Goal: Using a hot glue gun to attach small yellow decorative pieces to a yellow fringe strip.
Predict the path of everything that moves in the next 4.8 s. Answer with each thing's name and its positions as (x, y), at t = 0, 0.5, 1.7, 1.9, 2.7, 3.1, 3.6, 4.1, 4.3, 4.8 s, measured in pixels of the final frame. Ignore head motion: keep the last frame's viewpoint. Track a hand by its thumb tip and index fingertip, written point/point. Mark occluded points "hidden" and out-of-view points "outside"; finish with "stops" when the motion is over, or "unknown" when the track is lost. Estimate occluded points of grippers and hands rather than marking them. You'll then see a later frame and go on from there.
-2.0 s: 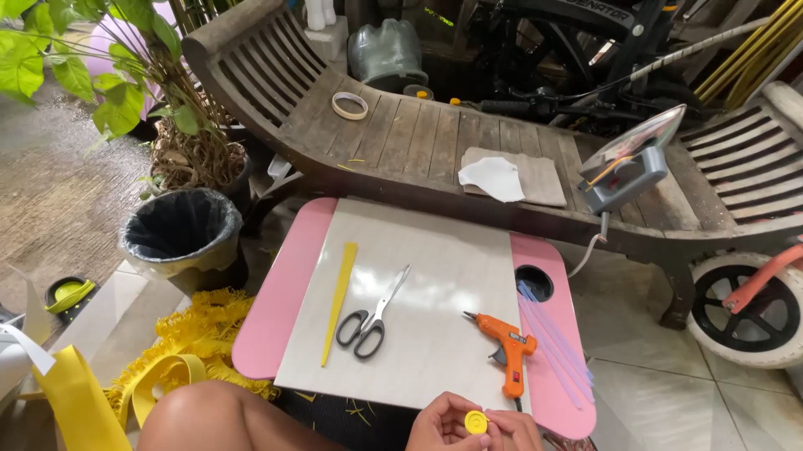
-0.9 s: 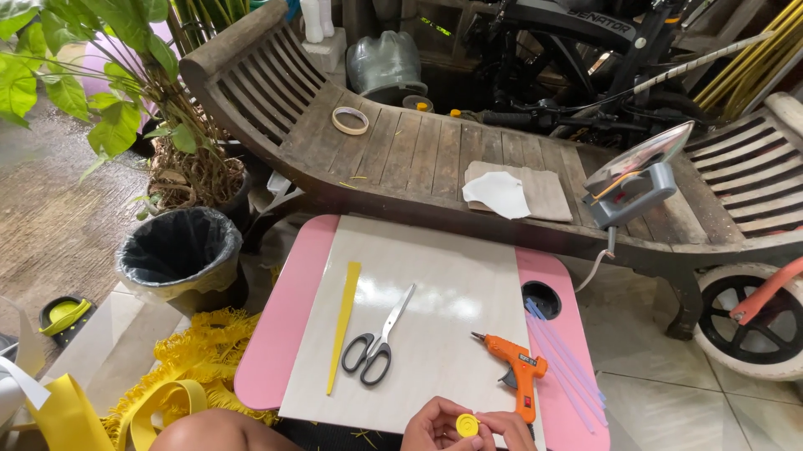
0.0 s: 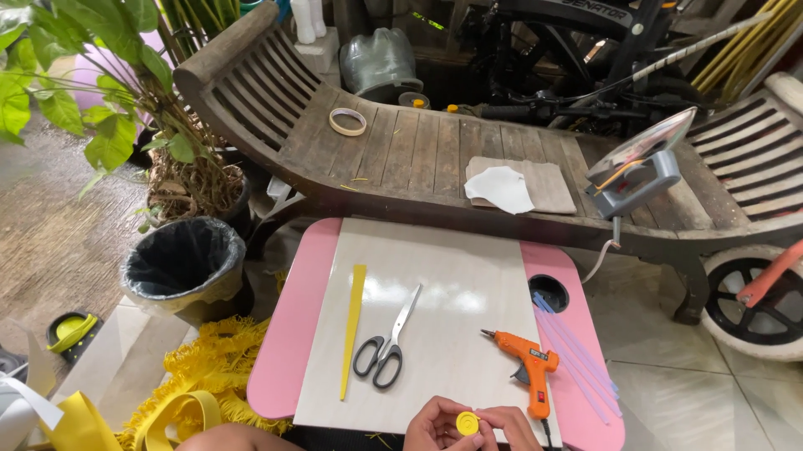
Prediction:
orange hot glue gun: (531, 357) (531, 357) (527, 359) (527, 355) outside outside stops
small rolled yellow coil: (467, 423) (431, 416) (386, 406) (389, 411) (374, 431) (369, 433) stops
left hand: (476, 436)/(465, 412) (443, 433)/(432, 407) (387, 419)/(391, 396) (392, 427)/(393, 401) outside/(376, 412) outside/(372, 414) stops
right hand: (482, 425)/(476, 419) (445, 420)/(440, 413) (520, 391)/(548, 385) (531, 386)/(545, 381) outside/(471, 444) outside stops

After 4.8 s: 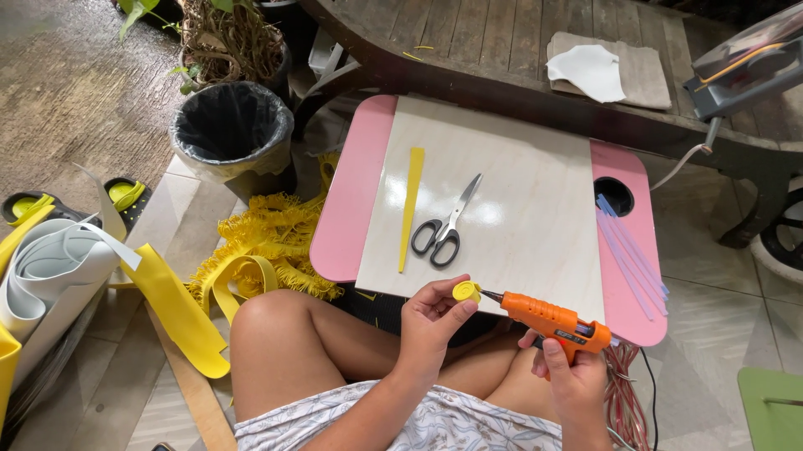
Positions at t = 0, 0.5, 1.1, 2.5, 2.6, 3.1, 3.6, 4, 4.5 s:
orange hot glue gun: (558, 324) (557, 323) (572, 314) (619, 259) stops
left hand: (474, 307)/(467, 279) (475, 305)/(467, 277) (471, 305)/(465, 282) (474, 314)/(466, 295) stops
right hand: (550, 340)/(546, 319) (549, 339)/(545, 322) (573, 329)/(563, 307) (611, 271)/(604, 257) stops

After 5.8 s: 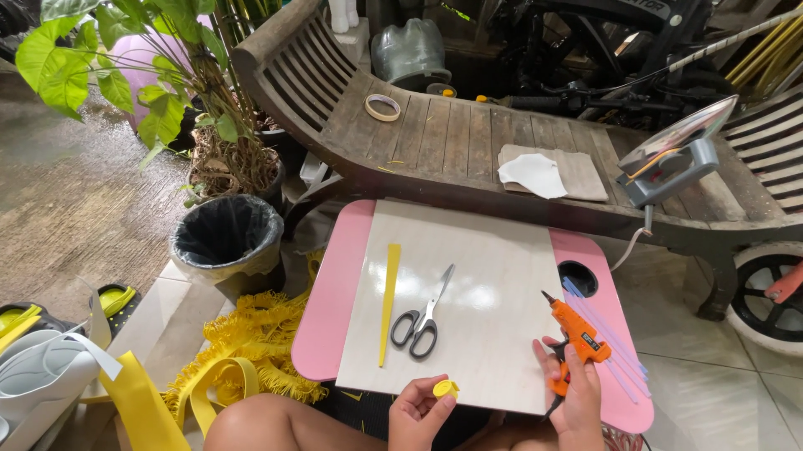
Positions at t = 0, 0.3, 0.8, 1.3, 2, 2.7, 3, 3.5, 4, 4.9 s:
orange hot glue gun: (578, 333) (578, 332) (580, 331) (583, 330) (582, 331) (525, 397) (516, 401) (515, 403) stops
small rolled yellow coil: (445, 390) (445, 390) (444, 388) (445, 387) (431, 362) (419, 356) (419, 360) (421, 363) stops
left hand: (451, 400)/(444, 382) (452, 401)/(445, 381) (450, 400)/(444, 382) (451, 400)/(444, 380) (437, 374)/(433, 352) (427, 372)/(420, 342) (429, 376)/(419, 344) (430, 379)/(421, 348) stops
right hand: (572, 346)/(567, 330) (572, 345)/(566, 330) (573, 345)/(568, 331) (576, 345)/(569, 328) (578, 345)/(570, 330) (522, 417)/(515, 391) (512, 421)/(508, 395) (511, 422)/(508, 397) (511, 423)/(511, 397) (508, 427)/(509, 403)

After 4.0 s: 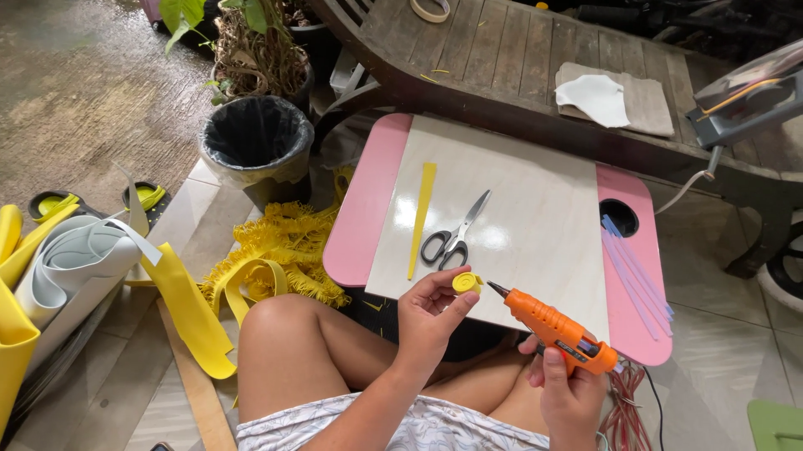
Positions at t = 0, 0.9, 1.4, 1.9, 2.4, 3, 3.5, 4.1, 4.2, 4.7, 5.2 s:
orange hot glue gun: (558, 332) (552, 335) (551, 336) (548, 338) (541, 341) (546, 340) (540, 343) (527, 352) (527, 347) (600, 330) (593, 329)
small rolled yellow coil: (467, 283) (467, 287) (467, 288) (467, 289) (465, 288) (466, 289) (467, 289) (465, 291) (465, 290) (459, 305) (459, 311)
left hand: (476, 299)/(468, 270) (477, 302)/(469, 274) (478, 303)/(471, 274) (479, 305)/(470, 274) (477, 304)/(468, 275) (475, 305)/(469, 275) (472, 302)/(470, 276) (474, 303)/(468, 277) (475, 304)/(467, 278) (457, 313)/(449, 298) (462, 324)/(448, 303)
right hand: (550, 347)/(552, 325) (545, 351)/(548, 330) (542, 351)/(549, 334) (537, 352)/(549, 322) (527, 357)/(548, 322) (532, 357)/(551, 324) (528, 360)/(548, 327) (518, 364)/(544, 334) (518, 362)/(545, 329) (597, 343)/(603, 321) (590, 342)/(598, 317)

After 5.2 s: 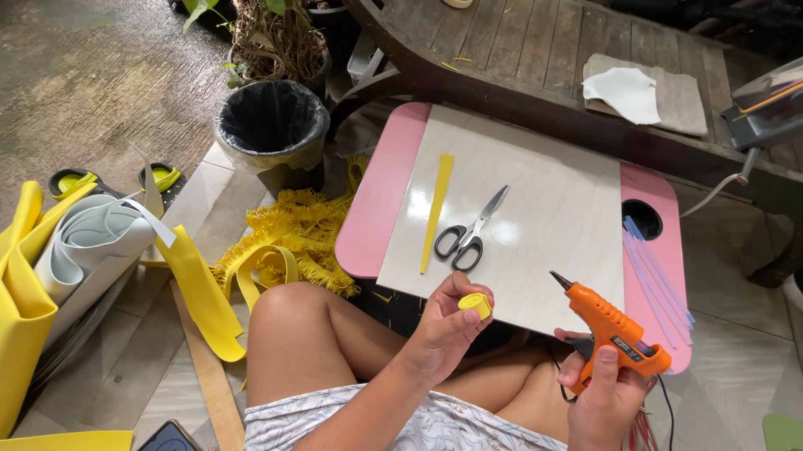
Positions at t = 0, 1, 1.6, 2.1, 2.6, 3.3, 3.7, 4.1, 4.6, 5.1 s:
orange hot glue gun: (612, 330) (603, 350) (573, 353) (572, 355) (569, 354) (566, 355) (565, 357) (561, 371) (540, 382) (548, 369)
left hand: (477, 320)/(463, 297) (478, 329)/(473, 297) (481, 326)/(475, 298) (480, 329)/(475, 301) (479, 328)/(482, 300) (480, 326)/(482, 299) (479, 324)/(478, 297) (480, 318)/(480, 289) (477, 305)/(486, 290) (467, 298)/(477, 279)
right hand: (610, 343)/(619, 317) (604, 371)/(604, 336) (573, 372)/(563, 340) (571, 374)/(559, 343) (567, 373)/(562, 344) (563, 372)/(558, 345) (554, 373)/(563, 335) (551, 381)/(568, 347) (527, 377)/(557, 362) (551, 363)/(560, 351)

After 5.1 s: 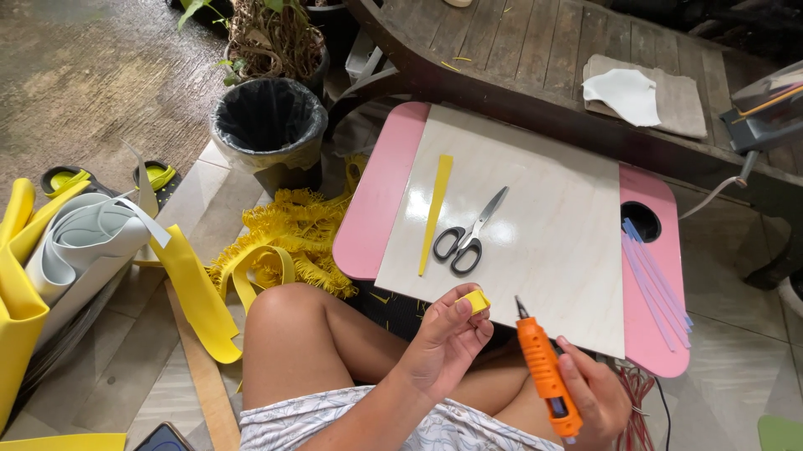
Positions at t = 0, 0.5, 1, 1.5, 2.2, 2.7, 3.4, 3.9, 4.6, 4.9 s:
orange hot glue gun: (547, 375) (587, 381) (586, 374) (580, 370) (597, 314) (580, 295) (608, 274) (600, 268) (611, 274) (611, 274)
small rolled yellow coil: (474, 302) (473, 326) (479, 330) (476, 339) (487, 322) (486, 301) (431, 270) (415, 282) (411, 293) (433, 302)
black-handled scissors: (472, 233) (472, 233) (472, 233) (472, 233) (472, 233) (472, 233) (472, 233) (472, 233) (475, 184) (479, 186)
tapered yellow strip: (435, 210) (435, 210) (435, 210) (435, 210) (435, 210) (435, 210) (435, 210) (435, 210) (429, 179) (426, 182)
left hand: (467, 304)/(476, 284) (477, 333)/(476, 310) (485, 350)/(483, 316) (487, 366)/(476, 328) (501, 347)/(490, 308) (498, 325)/(482, 273) (446, 286)/(434, 258) (428, 294)/(417, 271) (424, 307)/(413, 282) (449, 322)/(437, 293)
right hand: (550, 369)/(559, 357) (570, 379)/(610, 362) (567, 371)/(607, 353) (563, 369)/(602, 352) (577, 331)/(590, 313) (565, 318)/(592, 314) (602, 291)/(617, 302) (588, 281)/(628, 285) (447, 210)/(445, 184) (461, 263)/(443, 250)

